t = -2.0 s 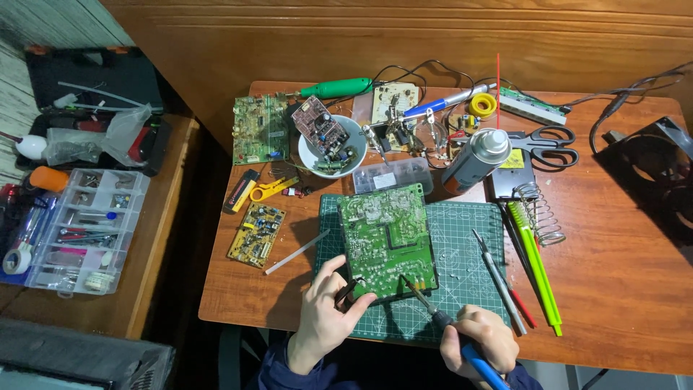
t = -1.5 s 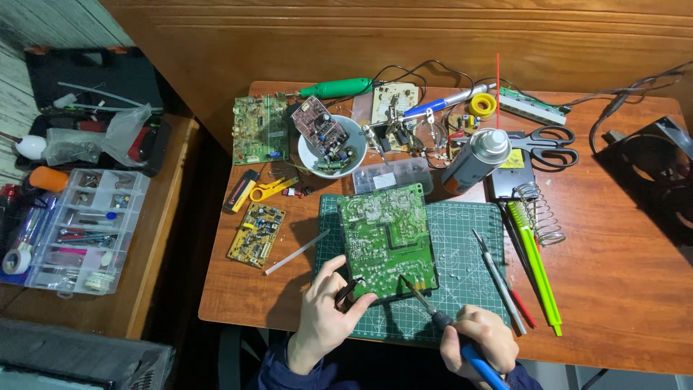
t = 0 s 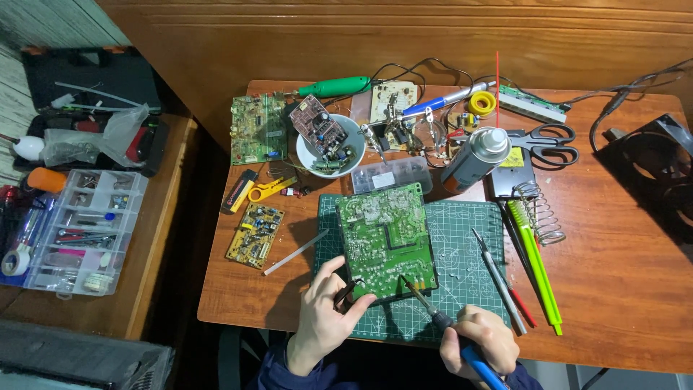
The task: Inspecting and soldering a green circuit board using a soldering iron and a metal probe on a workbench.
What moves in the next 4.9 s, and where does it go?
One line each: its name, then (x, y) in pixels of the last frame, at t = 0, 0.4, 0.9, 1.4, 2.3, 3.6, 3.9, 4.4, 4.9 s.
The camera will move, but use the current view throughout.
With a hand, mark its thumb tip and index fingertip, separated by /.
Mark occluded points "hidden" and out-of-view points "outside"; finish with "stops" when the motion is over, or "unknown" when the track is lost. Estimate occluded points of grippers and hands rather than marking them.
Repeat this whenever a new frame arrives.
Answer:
blue-handled soldering iron: (455, 333) (455, 334) (455, 334) (456, 334) (457, 335) (490, 336) (524, 346) (518, 352) (511, 349)
left hand: (369, 298)/(341, 299) (370, 298)/(342, 299) (369, 297)/(341, 299) (369, 297)/(341, 299) (368, 296)/(344, 294) (367, 294)/(348, 277) (367, 293)/(339, 296) (366, 291)/(337, 300) (366, 293)/(335, 302)
right hand: (448, 325)/(452, 332) (449, 326)/(454, 333) (448, 325)/(451, 332) (448, 326)/(453, 331) (450, 327)/(458, 338) (490, 330)/(488, 326) (515, 327)/(514, 327) (507, 336)/(505, 340) (506, 340)/(506, 341)

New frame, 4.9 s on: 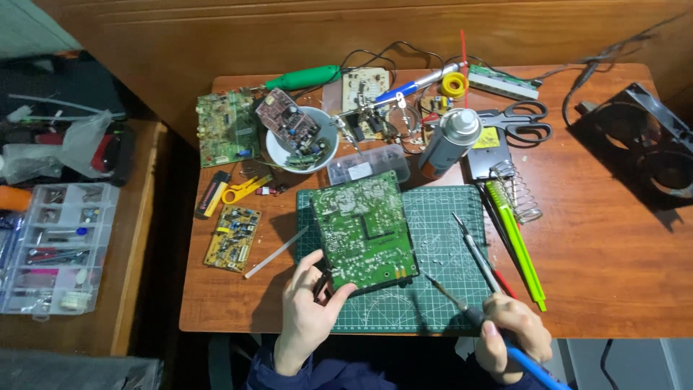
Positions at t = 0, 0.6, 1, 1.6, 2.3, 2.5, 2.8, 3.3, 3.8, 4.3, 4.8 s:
blue-handled soldering iron: (493, 330) (433, 322) stops
left hand: (349, 287)/(318, 300) (349, 289)/(329, 276) (349, 289)/(325, 291) (349, 290)/(321, 297) stops
right hand: (488, 322)/(488, 323) (425, 313)/(430, 318) (423, 314)/(429, 319) (424, 316)/(429, 319) stops

